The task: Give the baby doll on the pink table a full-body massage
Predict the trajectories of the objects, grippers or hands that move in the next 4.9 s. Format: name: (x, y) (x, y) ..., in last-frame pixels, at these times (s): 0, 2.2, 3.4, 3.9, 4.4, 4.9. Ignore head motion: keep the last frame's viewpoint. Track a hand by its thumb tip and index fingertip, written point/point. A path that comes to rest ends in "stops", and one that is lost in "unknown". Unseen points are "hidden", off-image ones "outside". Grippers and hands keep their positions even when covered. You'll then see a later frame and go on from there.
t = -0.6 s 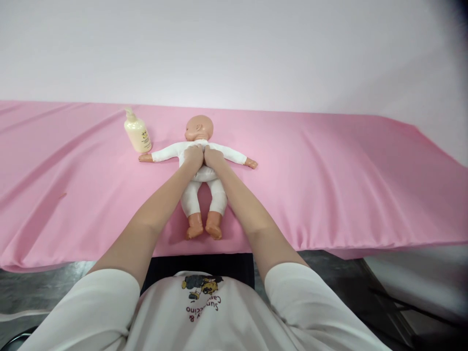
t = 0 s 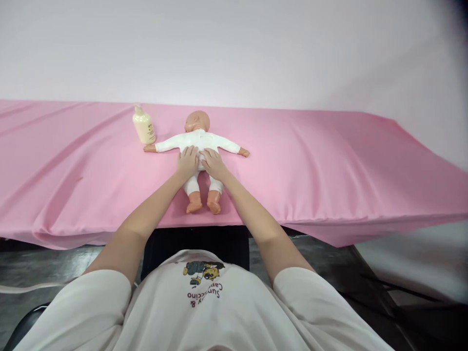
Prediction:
left hand: (197, 156)/(197, 147) (199, 143)/(199, 142) (199, 157)/(197, 159) (198, 151)/(196, 151) (198, 143)/(196, 146) (197, 142)/(195, 143)
right hand: (202, 159)/(200, 151) (203, 141)/(203, 146) (203, 156)/(202, 159) (200, 146)/(201, 150) (203, 141)/(203, 144) (203, 141)/(204, 143)

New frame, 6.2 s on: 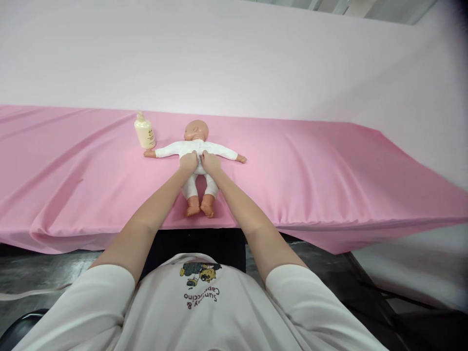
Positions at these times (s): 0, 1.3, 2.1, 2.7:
left hand: (198, 156)/(195, 156) (198, 145)/(194, 149) (196, 145)/(195, 149) (195, 157)/(193, 152)
right hand: (201, 156)/(203, 156) (202, 143)/(204, 149) (202, 144)/(203, 150) (200, 156)/(204, 152)

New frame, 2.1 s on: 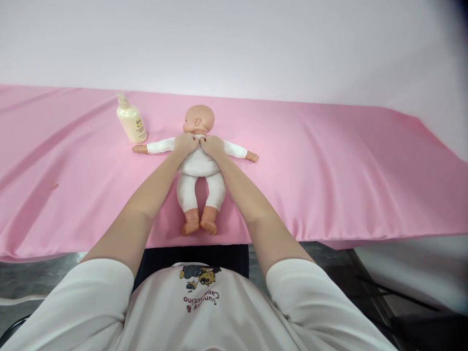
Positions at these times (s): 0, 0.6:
left hand: (195, 138)/(194, 142) (194, 154)/(192, 146)
right hand: (202, 137)/(204, 143) (200, 152)/(205, 146)

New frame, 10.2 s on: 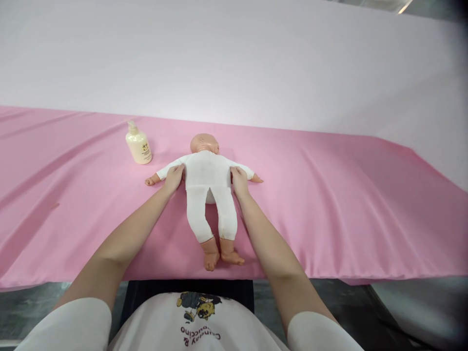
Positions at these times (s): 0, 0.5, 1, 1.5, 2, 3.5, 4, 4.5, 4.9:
left hand: (185, 165)/(183, 174) (204, 144)/(205, 138) (205, 158)/(201, 141) (201, 158)/(187, 148) (203, 158)/(195, 141) (135, 119)/(141, 115) (217, 136)/(216, 121) unknown

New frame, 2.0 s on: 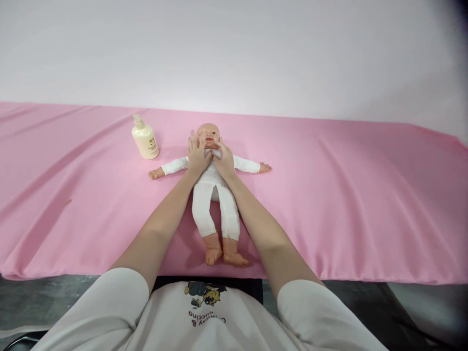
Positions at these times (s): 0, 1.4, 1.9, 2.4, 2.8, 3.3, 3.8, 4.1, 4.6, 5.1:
left hand: (211, 152)/(203, 133) (140, 112)/(146, 107) (228, 129)/(226, 112) unknown
right hand: (215, 155)/(213, 142) (208, 154)/(215, 137) (226, 132)/(221, 111) (212, 138)/(213, 118) (210, 136)/(207, 129) (214, 135)/(215, 128) (216, 135)/(218, 130) (216, 136)/(216, 128) stops

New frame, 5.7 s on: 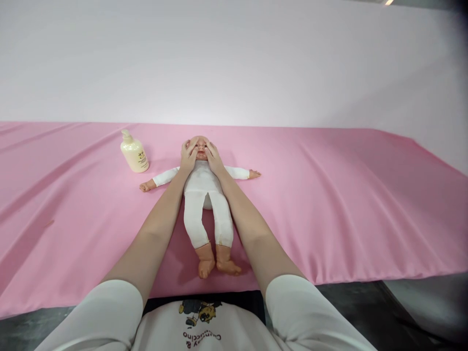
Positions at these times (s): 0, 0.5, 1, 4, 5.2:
left hand: (198, 145)/(197, 140) (199, 145)/(199, 141) (198, 146)/(195, 139) (191, 144)/(190, 140) (194, 155)/(190, 140)
right hand: (206, 147)/(204, 139) (206, 145)/(204, 139) (207, 145)/(206, 139) (212, 148)/(210, 144) (207, 157)/(209, 145)

